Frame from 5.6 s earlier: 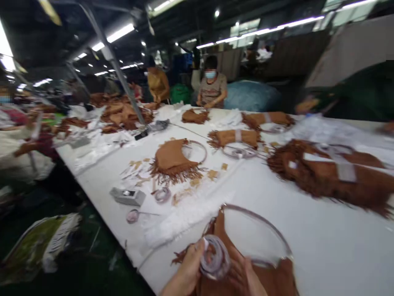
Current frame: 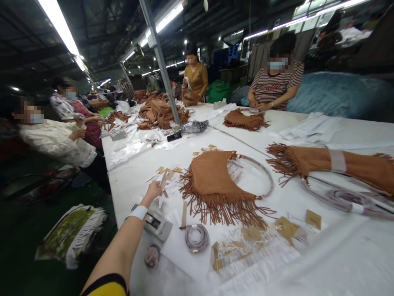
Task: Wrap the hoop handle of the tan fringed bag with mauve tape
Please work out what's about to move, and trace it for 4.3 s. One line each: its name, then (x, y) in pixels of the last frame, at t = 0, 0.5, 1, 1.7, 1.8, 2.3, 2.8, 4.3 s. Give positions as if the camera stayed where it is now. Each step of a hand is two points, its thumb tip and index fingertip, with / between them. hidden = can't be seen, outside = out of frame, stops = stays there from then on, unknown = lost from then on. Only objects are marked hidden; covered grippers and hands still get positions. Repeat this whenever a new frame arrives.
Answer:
tan and white paper strip: (163, 183) (153, 194) (248, 285) (237, 267) (242, 265) (249, 264) (250, 248) hidden
left hand: (165, 186)/(163, 186) (158, 195)/(154, 196) outside/(249, 285) (232, 256)/(227, 243) (242, 259)/(237, 248) (248, 267)/(248, 273) (239, 255)/(240, 260) outside

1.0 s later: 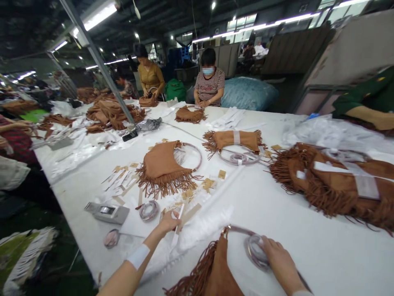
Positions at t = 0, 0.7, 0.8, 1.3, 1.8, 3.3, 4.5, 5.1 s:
coiled mauve strap: (259, 252) (257, 251) (259, 250) (255, 251) (260, 254) (261, 259) (273, 262) (277, 267)
tan and white paper strip: (180, 218) (173, 211) (177, 209) (183, 208) (182, 197) outside (278, 274) (276, 273)
left hand: (183, 222)/(181, 218) (170, 205)/(169, 200) (176, 205)/(175, 201) (182, 210)/(182, 214) (175, 204)/(175, 206) (261, 253)/(262, 244) (268, 250)/(268, 246) (269, 256)/(271, 253)
right hand: (265, 247)/(260, 239) (264, 246)/(259, 238) (264, 246)/(260, 238) (263, 247)/(259, 243) (265, 265)/(263, 252) outside (276, 267)/(277, 276) (272, 264)/(271, 274)

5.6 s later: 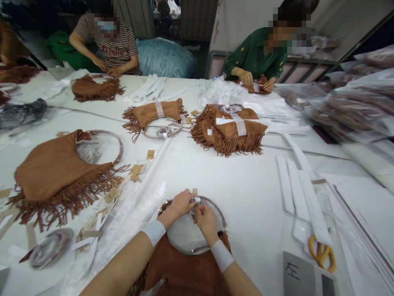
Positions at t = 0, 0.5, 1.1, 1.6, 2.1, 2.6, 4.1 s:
left hand: (194, 203)/(194, 200) (193, 193)/(191, 191) (193, 191)/(194, 188) (196, 192)/(196, 189) (196, 190)/(195, 187) (194, 195)/(192, 194) (193, 205)/(196, 199)
right hand: (199, 210)/(196, 213) (198, 212)/(195, 217) (199, 196)/(197, 194) (199, 197)/(197, 198) (199, 198)/(198, 200) (199, 198)/(196, 198) (201, 207)/(198, 205)

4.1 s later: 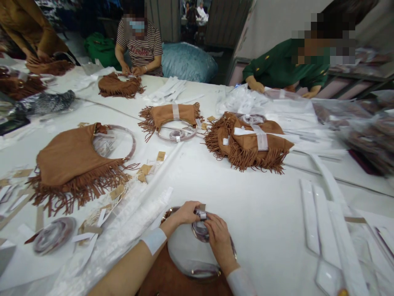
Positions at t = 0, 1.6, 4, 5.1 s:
tan fringed bag with hoop handle: (188, 286) (188, 286) (188, 286) (169, 262)
coiled mauve strap: (202, 227) (203, 228) (202, 218) (204, 227)
left hand: (198, 219)/(202, 213) (202, 212)/(203, 213) (200, 207)/(199, 200) (201, 215)/(203, 215)
right hand: (208, 224)/(204, 221) (211, 223)/(201, 210) unknown

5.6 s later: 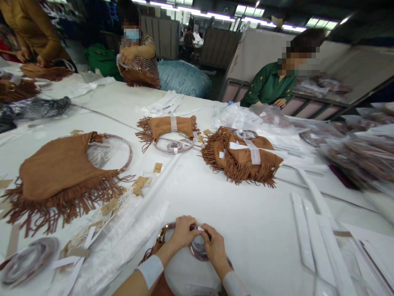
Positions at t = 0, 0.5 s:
tan fringed bag with hoop handle: (163, 288) outside
right hand: (203, 230)/(200, 226) outside

